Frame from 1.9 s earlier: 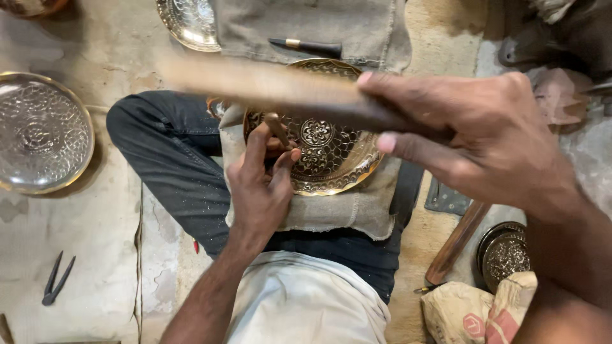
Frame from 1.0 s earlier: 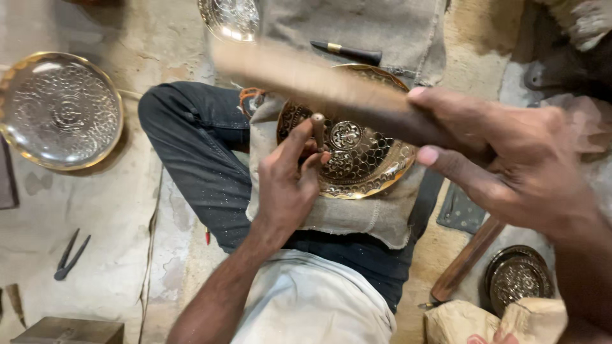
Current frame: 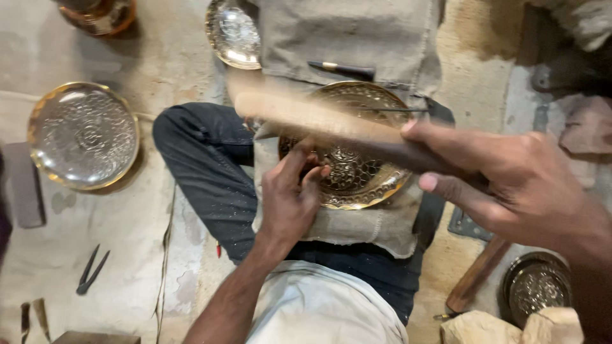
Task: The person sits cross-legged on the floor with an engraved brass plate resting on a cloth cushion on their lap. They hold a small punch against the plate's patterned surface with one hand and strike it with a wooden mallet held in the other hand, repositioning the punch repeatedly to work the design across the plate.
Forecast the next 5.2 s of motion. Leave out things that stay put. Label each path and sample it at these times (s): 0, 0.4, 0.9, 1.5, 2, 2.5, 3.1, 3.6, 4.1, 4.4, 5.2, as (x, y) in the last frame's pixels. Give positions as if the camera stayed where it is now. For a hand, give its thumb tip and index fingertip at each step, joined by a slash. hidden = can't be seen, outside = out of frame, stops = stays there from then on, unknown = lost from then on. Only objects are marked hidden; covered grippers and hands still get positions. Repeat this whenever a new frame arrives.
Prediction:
long wooden mallet stick: (354, 134) (347, 132) (350, 134) (428, 231) (428, 254) (474, 247) (481, 256) (430, 230) (469, 267) (417, 243) (444, 251)
small metal punch: (314, 156) (317, 154) (308, 153) (385, 196) (387, 187) (388, 188) (388, 192) (388, 196) (384, 196) (378, 213) (387, 192)
left hand: (315, 168)/(319, 131) (312, 171)/(318, 138) (325, 165)/(312, 136) (347, 189)/(389, 185) (347, 188)/(385, 180) (350, 187)/(389, 178) (349, 190)/(389, 183) (347, 188)/(389, 185) (345, 190)/(385, 186) (347, 196)/(382, 201) (345, 187)/(387, 180)
right hand: (428, 183)/(419, 128) (433, 187)/(420, 138) (429, 190)/(423, 137) (392, 268)/(395, 255) (410, 268)/(414, 255) (404, 274)/(407, 264) (400, 277)/(407, 265) (387, 273)/(393, 259) (388, 282)/(397, 269) (371, 275)/(380, 265) (400, 278)/(405, 263)

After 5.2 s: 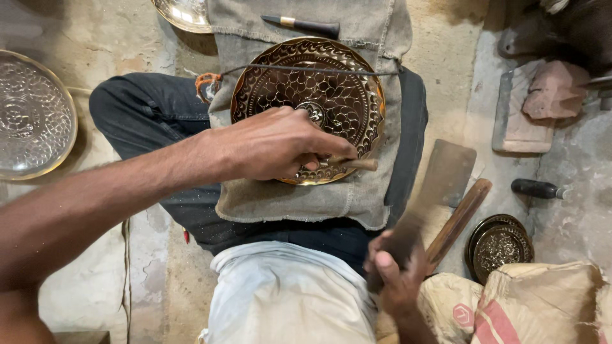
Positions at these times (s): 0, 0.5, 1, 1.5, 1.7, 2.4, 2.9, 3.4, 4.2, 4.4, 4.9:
long wooden mallet stick: (413, 220) (418, 184) (416, 138) (461, 122) (426, 143) (393, 121) (369, 123) (384, 55) (331, 95) (337, 85) (343, 89)
small metal punch: (356, 163) (334, 128) (332, 127) (333, 128) (332, 131) (334, 133) (330, 137) (248, 100) (307, 131) stops
left hand: (313, 160)/(356, 150) (310, 151)/(345, 122) (305, 146)/(332, 116) (303, 146)/(333, 115) (302, 145)/(333, 118) (304, 147)/(332, 122) (312, 151)/(338, 124) (273, 143)/(257, 93) (293, 157)/(301, 112) (297, 153)/(298, 112) (301, 152)/(301, 114)
right hand: (372, 249)/(376, 234) (388, 243)/(391, 227) (403, 207)/(410, 193) (399, 207)/(404, 192) (401, 210)/(402, 195) (397, 207)/(400, 194) (396, 204)/(402, 185) (362, 102)/(399, 80) (410, 174)/(417, 109) (410, 166)/(416, 97) (404, 156)/(402, 93)

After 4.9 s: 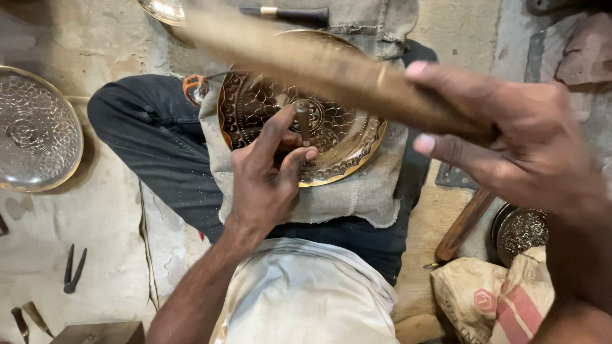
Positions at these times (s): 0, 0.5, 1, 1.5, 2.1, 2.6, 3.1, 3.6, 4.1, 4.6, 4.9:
long wooden mallet stick: (339, 76) (351, 67) (334, 82) (336, 82) (341, 63) (377, 61) (343, 81) (336, 85) (342, 84) (462, 91) (397, 94)
small metal punch: (303, 122) (304, 121) (305, 123) (293, 125) (299, 119) (302, 119) (304, 121) (304, 123) (300, 121) (328, 136) (321, 132)
left hand: (302, 147)/(297, 107) (302, 146)/(298, 105) (302, 146)/(299, 103) (298, 142)/(287, 99) (294, 144)/(292, 99) (298, 144)/(295, 96) (295, 145)/(299, 100) (295, 144)/(297, 100) (294, 138)/(293, 95) (309, 151)/(341, 122) (307, 152)/(326, 117)
right hand: (414, 147)/(408, 77) (416, 148)/(420, 72) (418, 154)/(414, 90) (423, 155)/(425, 90) (414, 142)/(419, 82) (417, 138)/(424, 74) (412, 140)/(427, 74) (417, 156)/(420, 98) (424, 160)/(436, 98) (427, 182)/(467, 136) (423, 176)/(458, 137)

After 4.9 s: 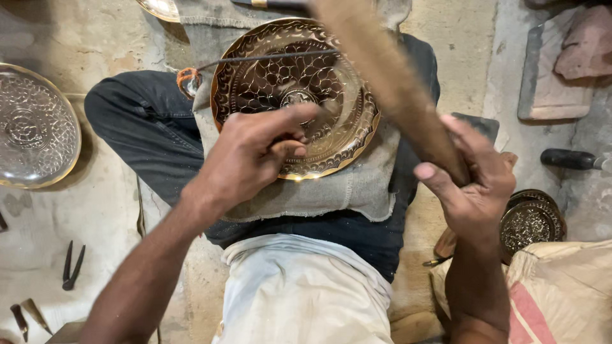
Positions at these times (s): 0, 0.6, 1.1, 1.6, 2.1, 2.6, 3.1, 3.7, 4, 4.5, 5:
long wooden mallet stick: (392, 86) (365, 77) (415, 70) (354, 91) (350, 87) (315, 72) (279, 72) (271, 77) (294, 46) (260, 80) (408, 42)
small metal punch: (316, 124) (314, 114) (316, 115) (314, 121) (289, 118) (261, 116) (258, 118) (261, 119) (262, 115) (266, 123) (229, 87)
left hand: (302, 145)/(319, 109) (298, 140)/(308, 100) (291, 139)/(310, 102) (288, 139)/(313, 102) (293, 138)/(291, 96) (278, 139)/(250, 98) (274, 139)/(245, 102) (279, 139)/(248, 101) (279, 139)/(252, 100) (278, 141)/(260, 99) (264, 138)/(240, 70)
right hand: (419, 169)/(453, 129) (409, 157)/(430, 102) (424, 149)/(447, 105) (424, 155)/(450, 100) (416, 161)/(431, 105) (400, 129)/(389, 66) (364, 126)/(349, 53) (361, 126)/(340, 61) (376, 122)/(366, 53) (362, 130)/(347, 69) (376, 85)/(404, 61)

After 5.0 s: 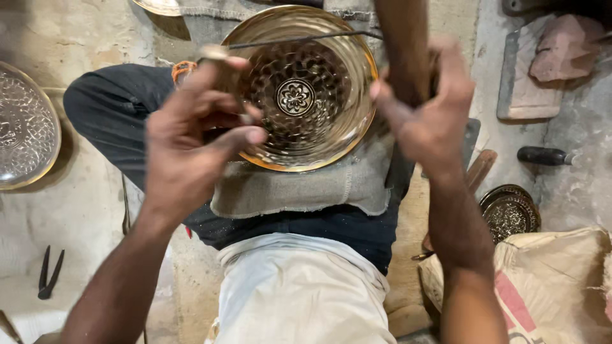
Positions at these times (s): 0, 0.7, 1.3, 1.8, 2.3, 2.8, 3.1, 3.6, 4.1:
long wooden mallet stick: (404, 40) (481, 90) (406, 111) (424, 79) (466, 76) (377, 87) (414, 86) (452, 85) (386, 91)
small metal punch: (228, 81) (354, 129) (344, 134) (339, 113) (341, 112) (337, 118) (339, 118) (345, 117) (344, 113)
left hand: (263, 134)/(239, 63) (321, 145)/(361, 111) (308, 139)/(352, 120) (311, 134)/(338, 99) (319, 136)/(339, 100) (318, 134)/(340, 100) (316, 134)/(343, 103) (315, 137)/(343, 105) (310, 127)/(345, 97)
right hand: (373, 82)/(399, 59) (422, 193)/(435, 163) (415, 188)/(433, 156) (445, 158)/(466, 114) (455, 144)/(468, 105) (412, 166)/(430, 113) (434, 161)/(453, 121) (442, 163)/(470, 120) (427, 164)/(460, 122)

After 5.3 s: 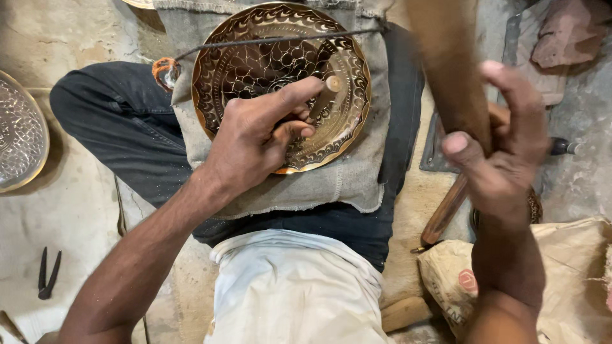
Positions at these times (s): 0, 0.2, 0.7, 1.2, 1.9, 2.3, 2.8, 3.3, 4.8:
long wooden mallet stick: (451, 67) (437, 68) (395, 84) (393, 71) (434, 63) (429, 59) (361, 66) (428, 64) (412, 63)
small metal punch: (324, 98) (325, 99) (327, 100) (330, 101) (329, 95) (321, 97) (319, 96) (324, 92) (296, 78)
left hand: (293, 122)/(320, 80) (294, 120)/(321, 80) (295, 121)/(321, 82) (297, 124)/(324, 86) (307, 119)/(325, 76) (306, 119)/(318, 75) (300, 114)/(318, 71) (299, 113)/(319, 71) (297, 104)/(291, 51)
right hand: (445, 133)/(479, 70) (440, 140)/(466, 85) (427, 150)/(438, 108) (433, 149)/(456, 103) (440, 145)/(475, 90) (439, 142)/(496, 82) (421, 147)/(450, 86) (431, 139)/(466, 83) (441, 142)/(479, 82)

